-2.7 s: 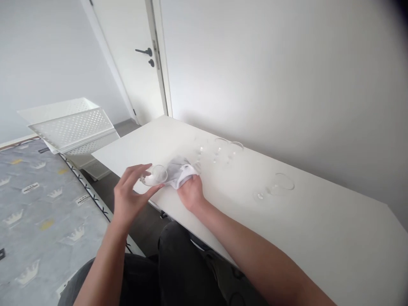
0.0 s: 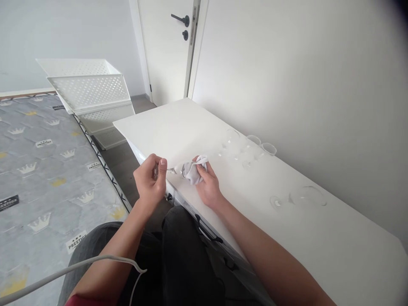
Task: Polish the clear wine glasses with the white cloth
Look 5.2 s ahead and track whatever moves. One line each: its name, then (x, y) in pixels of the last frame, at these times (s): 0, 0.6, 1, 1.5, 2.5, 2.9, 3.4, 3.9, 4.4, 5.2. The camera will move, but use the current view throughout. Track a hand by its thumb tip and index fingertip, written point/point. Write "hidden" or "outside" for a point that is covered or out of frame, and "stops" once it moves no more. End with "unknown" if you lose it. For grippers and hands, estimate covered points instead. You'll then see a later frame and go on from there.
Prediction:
clear wine glass: (182, 170) (177, 177) (174, 176) (175, 177) (177, 178) (174, 178) (170, 176) (169, 179) (171, 176) (165, 173)
white cloth: (193, 170) (190, 177) (186, 180) (187, 181) (191, 184) (188, 186) (185, 186) (183, 190) (187, 187) (181, 184)
left hand: (166, 161)/(164, 173) (162, 169)/(161, 178) (157, 166)/(154, 175) (158, 163)/(156, 175) (164, 159)/(161, 172) (158, 155)/(157, 169) (155, 151)/(152, 166) (153, 152)/(149, 166) (155, 152)/(151, 167) (140, 150)/(140, 166)
right hand: (198, 163)/(196, 161) (192, 172)/(187, 167) (190, 178)/(183, 165) (190, 177)/(184, 168) (186, 187)/(187, 169) (183, 190)/(182, 169) (186, 194)/(178, 167) (187, 198)/(176, 172) (184, 189)/(178, 174) (183, 188)/(178, 161)

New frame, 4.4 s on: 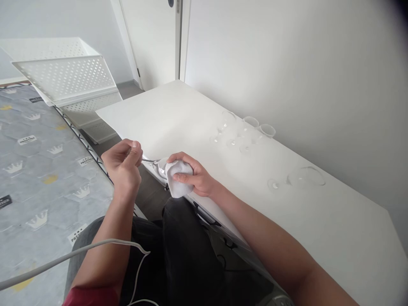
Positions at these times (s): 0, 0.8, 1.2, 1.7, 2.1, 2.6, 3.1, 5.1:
clear wine glass: (161, 167) (154, 163) (159, 145) (162, 179) (179, 183) (150, 170) (163, 144) (181, 156)
white cloth: (178, 177) (172, 174) (194, 148) (195, 152) (182, 157) (164, 173) (177, 169) hidden
left hand: (141, 141)/(139, 157) (122, 139)/(125, 158) (138, 141)/(140, 159) (157, 149)/(155, 157) (173, 155)/(170, 157) (134, 143)/(128, 154) (148, 145)/(144, 159) (167, 160)/(163, 166)
right hand: (175, 179)/(169, 163) (174, 178)/(168, 149) (206, 144)/(201, 137) (206, 145)/(204, 145) (197, 155)/(198, 152) (180, 165)/(181, 150) (194, 158)/(194, 143) unknown

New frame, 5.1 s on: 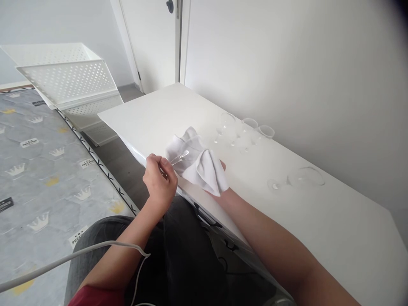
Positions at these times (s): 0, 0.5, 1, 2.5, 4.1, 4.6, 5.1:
clear wine glass: (182, 156) (183, 158) (182, 164) (207, 150) (188, 210) (189, 208) (181, 181)
left hand: (168, 161)/(164, 166) (163, 153)/(165, 166) (172, 161)/(172, 169) (193, 171)/(195, 175) (201, 227)/(209, 215) (199, 215)/(211, 208) (198, 180)/(193, 170)

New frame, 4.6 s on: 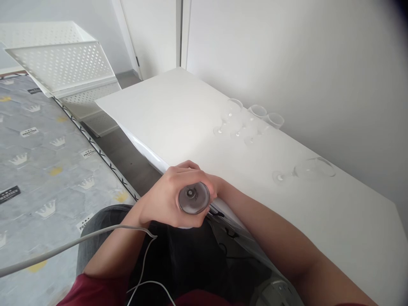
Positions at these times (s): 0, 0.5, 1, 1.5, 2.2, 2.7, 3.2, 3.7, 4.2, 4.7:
clear wine glass: (193, 197) (184, 170) (143, 148) (197, 172) (179, 150) (184, 157) (186, 164) (183, 161) stops
white cloth: hidden hidden (205, 137) (201, 152) (201, 151) (208, 153) (202, 155) (200, 154) (199, 154) (200, 158)
left hand: (204, 205)/(216, 198) (202, 169)/(197, 159) (121, 138)/(121, 139) (212, 184)/(199, 177) (186, 149)/(171, 140) (182, 148)/(177, 148) (192, 171)/(178, 162) (189, 165)/(181, 162) (190, 165)/(186, 162) (190, 161)/(180, 157)

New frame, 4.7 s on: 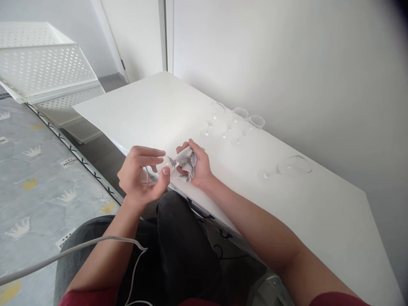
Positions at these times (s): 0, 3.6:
clear wine glass: (164, 167) (168, 184)
white cloth: (186, 162) (185, 173)
left hand: (173, 167)/(162, 164) (166, 183)/(155, 177)
right hand: (190, 136)/(187, 153) (185, 144)/(192, 166)

